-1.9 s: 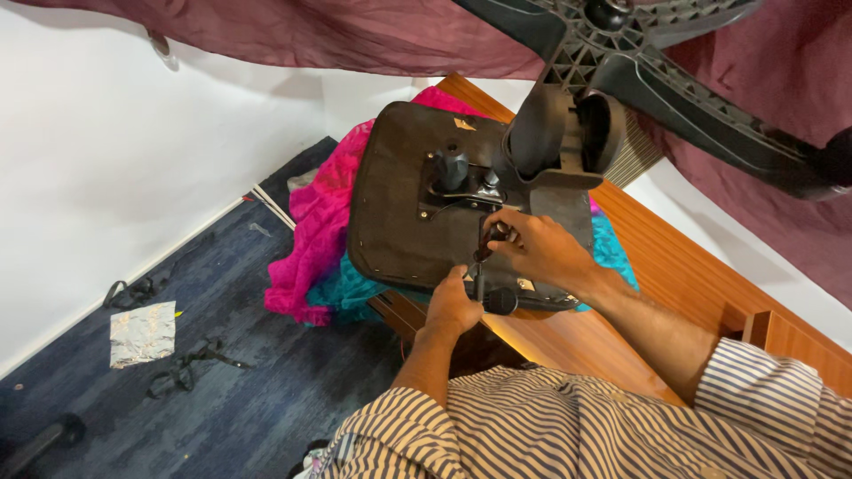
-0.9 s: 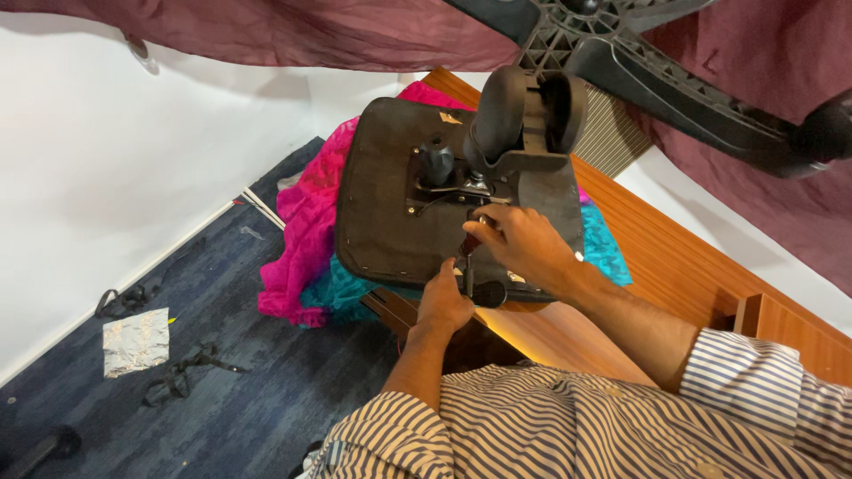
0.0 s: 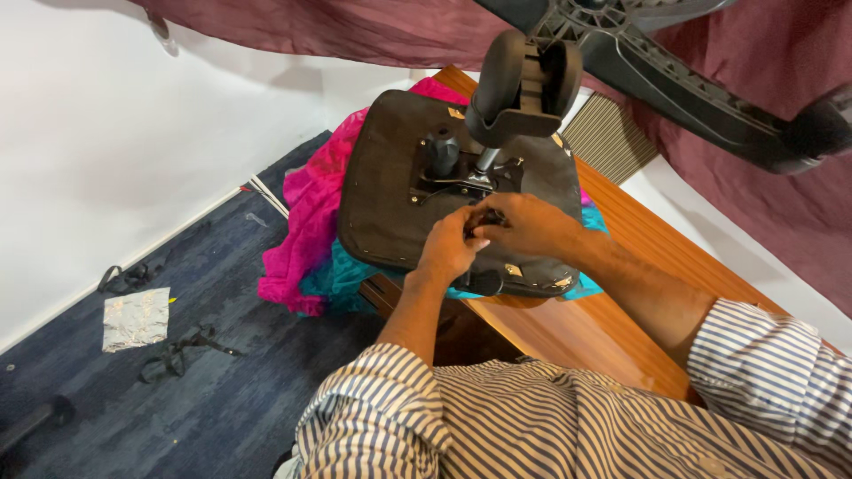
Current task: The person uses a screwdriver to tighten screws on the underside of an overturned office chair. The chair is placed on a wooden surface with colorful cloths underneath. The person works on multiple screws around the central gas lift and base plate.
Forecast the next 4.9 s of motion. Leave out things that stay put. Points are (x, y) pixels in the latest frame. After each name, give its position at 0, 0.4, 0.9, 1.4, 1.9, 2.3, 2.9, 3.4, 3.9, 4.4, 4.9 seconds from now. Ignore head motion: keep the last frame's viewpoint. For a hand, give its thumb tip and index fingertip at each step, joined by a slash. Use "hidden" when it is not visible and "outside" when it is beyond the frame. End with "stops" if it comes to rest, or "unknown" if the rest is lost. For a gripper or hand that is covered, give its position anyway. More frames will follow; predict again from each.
left hand: (485, 241)/(479, 213) (467, 243)/(469, 220) (443, 270)/(439, 251) (444, 273)/(444, 254) (443, 273)/(444, 254) (452, 255)/(460, 231) (483, 252)/(463, 235) (489, 252)/(474, 230) (490, 241)/(476, 212) (486, 243)/(476, 219) (490, 243)/(475, 223)
right hand: (481, 233)/(477, 215) (476, 214)/(487, 222) (479, 217)/(485, 219) (471, 221)/(476, 215) (482, 224)/(480, 213) (484, 233)/(475, 220) (480, 221)/(477, 213) (479, 225)/(474, 217) (481, 224)/(466, 213) (480, 227)/(457, 212) (474, 221)/(476, 201)

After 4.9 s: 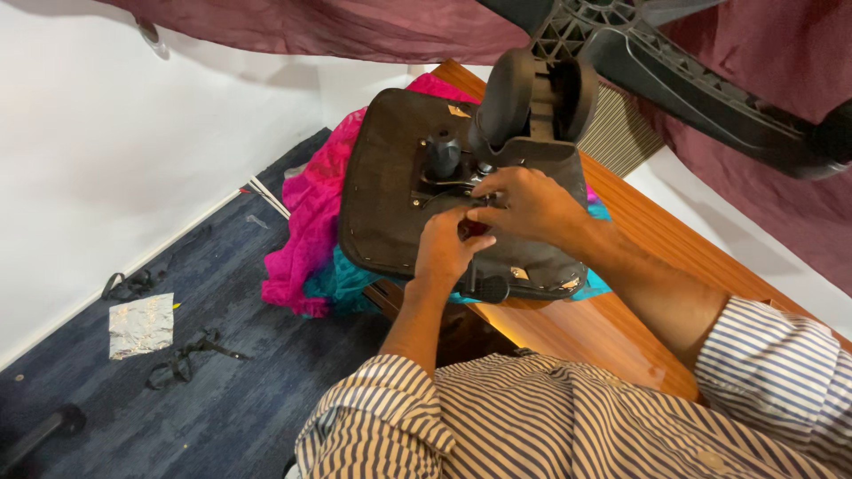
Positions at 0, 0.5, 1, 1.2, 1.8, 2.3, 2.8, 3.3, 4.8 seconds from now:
left hand: (494, 241)/(479, 220) (490, 246)/(470, 228) (494, 240)/(468, 228) (488, 232)/(475, 216) (494, 236)/(475, 214) (488, 234)/(477, 208) (491, 241)/(481, 210) (488, 234)/(474, 219) (456, 277)/(459, 257)
right hand: (477, 219)/(480, 198) (480, 218)/(488, 205) (478, 218)/(479, 205) (494, 219)/(465, 211) (481, 217)/(493, 211) (479, 222)/(468, 195) (477, 220)/(470, 204) (483, 214)/(509, 222) (470, 215)/(496, 214)

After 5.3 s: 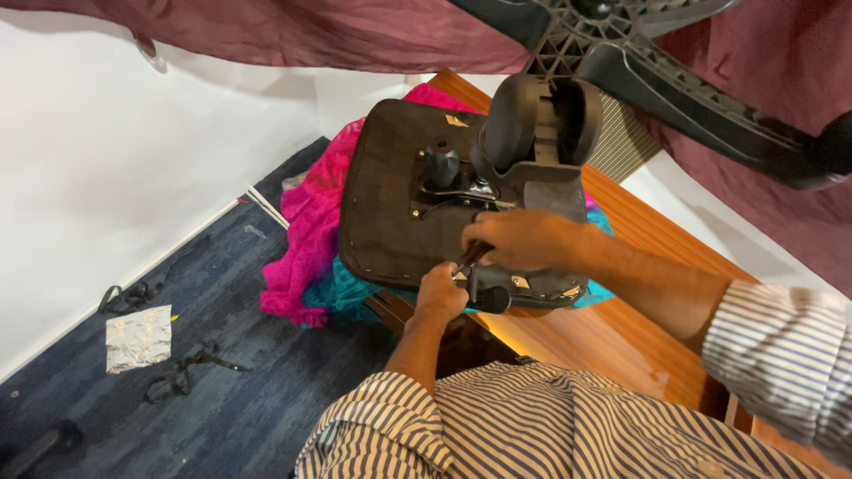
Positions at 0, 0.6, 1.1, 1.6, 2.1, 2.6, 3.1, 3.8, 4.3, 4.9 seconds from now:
screwdriver with dark red handle: (474, 253) (471, 258) (472, 260) (575, 254) (549, 276) (545, 276) (544, 276) (536, 268) (537, 268) (542, 277)
left hand: (458, 292)/(455, 266) (455, 290)/(451, 264) (457, 289)/(456, 267) (523, 287)/(525, 259) (511, 304)/(507, 287) (507, 310)/(506, 285) (506, 308)/(506, 282) (506, 310)/(506, 284) (514, 287)/(508, 285) (507, 305)/(507, 292)
right hand: (483, 267)/(468, 249) (473, 255)/(493, 253) (476, 255)/(511, 268) (577, 249)/(577, 251) (550, 273)/(556, 266) (546, 274)/(552, 270) (548, 279)/(553, 267) (524, 248)/(567, 289) (551, 268)/(537, 250) (561, 272)/(549, 257)

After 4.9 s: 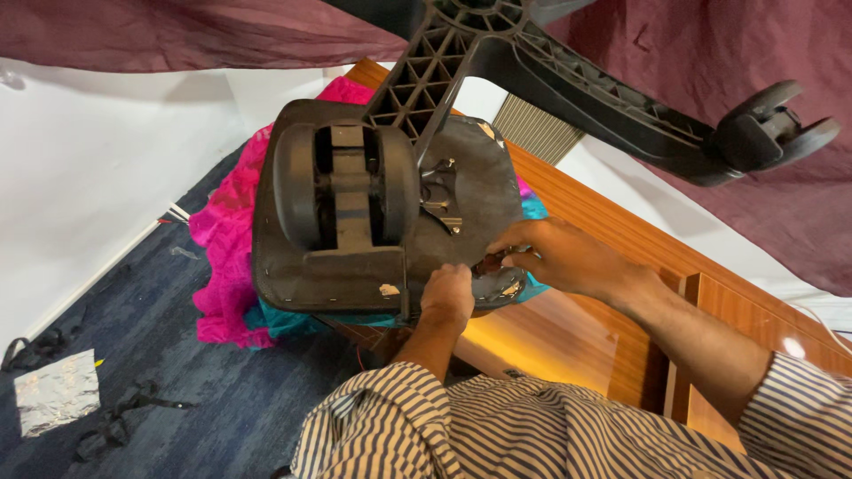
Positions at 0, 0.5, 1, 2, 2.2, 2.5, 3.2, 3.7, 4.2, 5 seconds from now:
left hand: (463, 290)/(462, 277) (461, 279)/(461, 276) (469, 278)/(463, 280) (501, 264)/(490, 255) (503, 262)/(496, 249) (500, 265)/(496, 247) (498, 265)/(492, 241) (494, 269)/(489, 250) (495, 261)/(486, 250) (500, 263)/(495, 251)
right hand: (500, 263)/(488, 248) (498, 265)/(483, 248) (499, 246)/(490, 221) (490, 245)/(498, 223) (498, 251)/(493, 234) (497, 263)/(484, 238) (490, 251)/(493, 221) (491, 260)/(481, 243) (500, 254)/(509, 243) (495, 246)/(499, 238)

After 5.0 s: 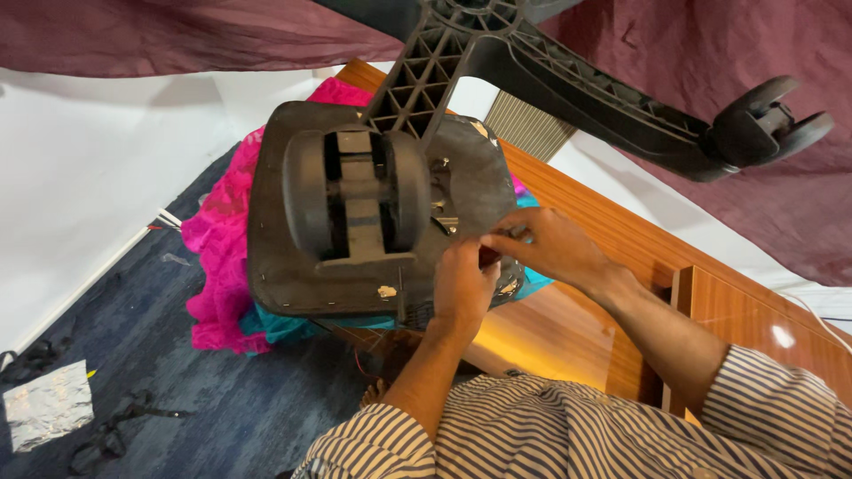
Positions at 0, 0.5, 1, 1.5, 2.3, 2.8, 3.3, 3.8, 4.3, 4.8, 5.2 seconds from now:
screwdriver with dark red handle: (489, 254) (489, 248) (490, 255) (484, 261) (540, 268) (543, 268) (544, 255) (539, 250) stops
left hand: (496, 261)/(490, 249) (490, 265)/(488, 244) (505, 256)/(489, 238) (483, 273)/(479, 255) (500, 307)/(499, 277) (509, 325)/(502, 286) (536, 266)/(542, 241) (534, 268)/(532, 250) (540, 269)/(522, 251) (546, 271)/(533, 249) (546, 268)/(535, 239)
right hand: (491, 244)/(494, 237) (493, 253)/(479, 232) (489, 252)/(495, 241) (481, 275)/(472, 250) (547, 261)/(553, 250) (551, 265)/(555, 253) (548, 261)/(548, 245) (552, 256)/(550, 234) (552, 252)/(554, 236) stops

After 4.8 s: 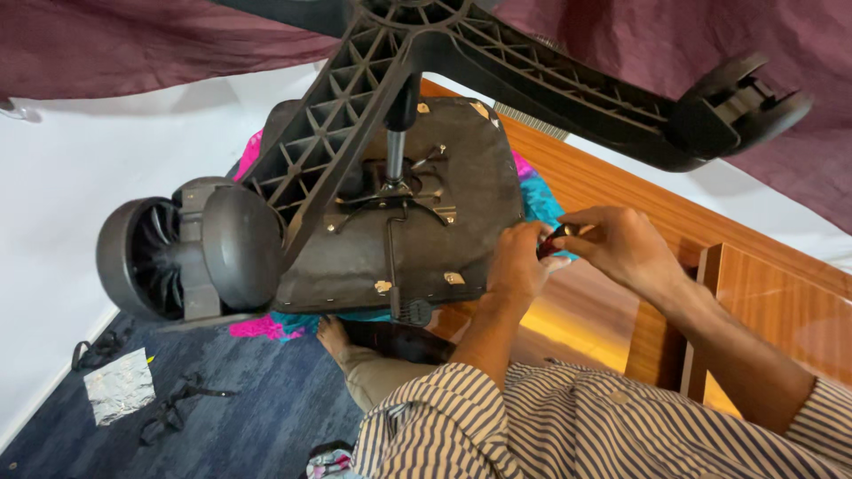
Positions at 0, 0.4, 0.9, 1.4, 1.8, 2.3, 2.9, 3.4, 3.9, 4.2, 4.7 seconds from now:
screwdriver with dark red handle: (551, 243) (552, 241) (556, 241) (553, 233) (552, 232) (551, 239) (555, 236) (547, 232) (550, 221) stops
left hand: (564, 261)/(549, 238) (564, 257)/(550, 227) (570, 257)/(559, 232) (568, 253)/(557, 225) (563, 250)/(554, 222) (563, 259)/(543, 235) (559, 249)/(552, 220) (549, 244)/(549, 220) (546, 233)/(550, 212) (551, 242)/(548, 215) (554, 244)/(546, 219)
right hand: (567, 245)/(564, 225) (567, 238)/(563, 220) (564, 245)/(541, 223) (555, 245)/(543, 216) (556, 237)/(545, 208) (558, 236)/(565, 223) (558, 240)/(539, 222) (565, 231)/(565, 214) (560, 222)/(556, 206) (557, 222)/(556, 209) (561, 209)/(559, 197)

